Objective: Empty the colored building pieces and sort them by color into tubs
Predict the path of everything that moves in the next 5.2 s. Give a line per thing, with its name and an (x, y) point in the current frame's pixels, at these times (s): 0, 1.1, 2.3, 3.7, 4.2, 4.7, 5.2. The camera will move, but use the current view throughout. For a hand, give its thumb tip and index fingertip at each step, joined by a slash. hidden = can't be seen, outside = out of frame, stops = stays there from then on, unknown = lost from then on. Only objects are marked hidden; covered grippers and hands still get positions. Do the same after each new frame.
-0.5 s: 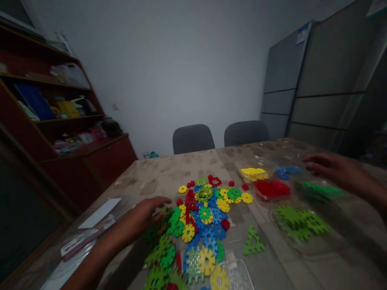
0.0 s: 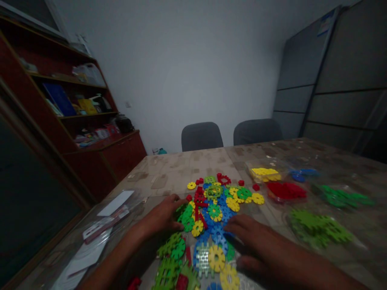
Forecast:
bunch of green gear pieces: hidden (187, 224) (195, 222) (222, 237) (246, 198) (359, 172) hidden
left hand: (181, 228)/(189, 204) (182, 230)/(189, 219) (195, 227)/(197, 224) (216, 241)/(212, 233) (220, 228)/(216, 228) (207, 219)/(208, 221) (181, 201)/(184, 199)

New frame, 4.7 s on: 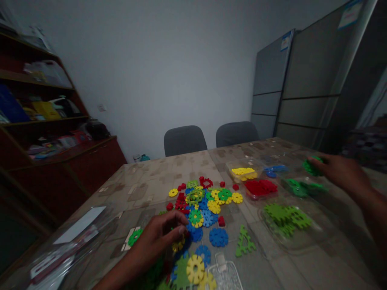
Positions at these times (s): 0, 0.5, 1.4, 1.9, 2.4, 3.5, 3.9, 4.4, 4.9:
bunch of green gear pieces: hidden hidden hidden hidden hidden (211, 214) (211, 217) (210, 223) (199, 243)
left hand: (186, 227)/(187, 229) (159, 212)/(163, 209) (158, 241)/(160, 229) (163, 234)/(161, 234) (148, 262)/(156, 258) (152, 265)/(165, 261) (173, 235)/(177, 237) (169, 252)/(190, 242) (193, 239)/(196, 214)
right hand: (306, 156)/(314, 168) (270, 166)/(268, 169) (217, 233)/(216, 243) (214, 223)/(205, 218) (202, 235)/(199, 234) (220, 205)/(214, 208) (214, 221)/(209, 211) (217, 225)/(217, 222) (203, 247)/(195, 243)

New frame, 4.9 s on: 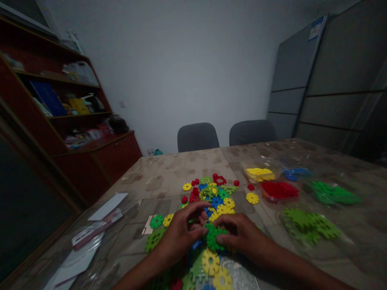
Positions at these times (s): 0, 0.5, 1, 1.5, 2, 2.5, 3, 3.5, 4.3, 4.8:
bunch of green gear pieces: (215, 237) (241, 196) (345, 174) hidden hidden hidden hidden hidden hidden hidden
yellow gear piece: (210, 262) (210, 262) (210, 262) (210, 262) (210, 262) (210, 262) (210, 262) (212, 263) (204, 279) (208, 275)
bunch of yellow gear pieces: (231, 240) (231, 240) (231, 240) (231, 240) (232, 244) (232, 245) (231, 272) (227, 274) (225, 280) (226, 281)
left hand: (209, 232)/(211, 209) (204, 218)/(207, 213) (197, 213)/(202, 212) (174, 216)/(180, 208) (188, 248)/(200, 233) unknown
right hand: (219, 241)/(211, 236) (241, 198)/(244, 201) (339, 168)/(350, 177) (273, 180)/(268, 182) (234, 240)/(234, 245) (242, 255)/(231, 244) outside/(223, 271) outside/(222, 263) outside/(215, 269) outside/(218, 269)

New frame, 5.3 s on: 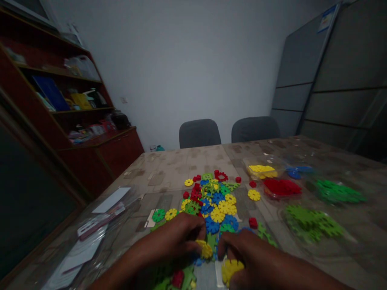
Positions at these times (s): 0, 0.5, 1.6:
yellow gear piece: (204, 249) (207, 245) (218, 232)
bunch of yellow gear pieces: (232, 271) (224, 280) (232, 229)
left hand: (197, 253)/(198, 249) (201, 247)/(202, 245) (215, 250)/(214, 235)
right hand: outside/(219, 261) outside/(214, 283) (228, 240)/(224, 227)

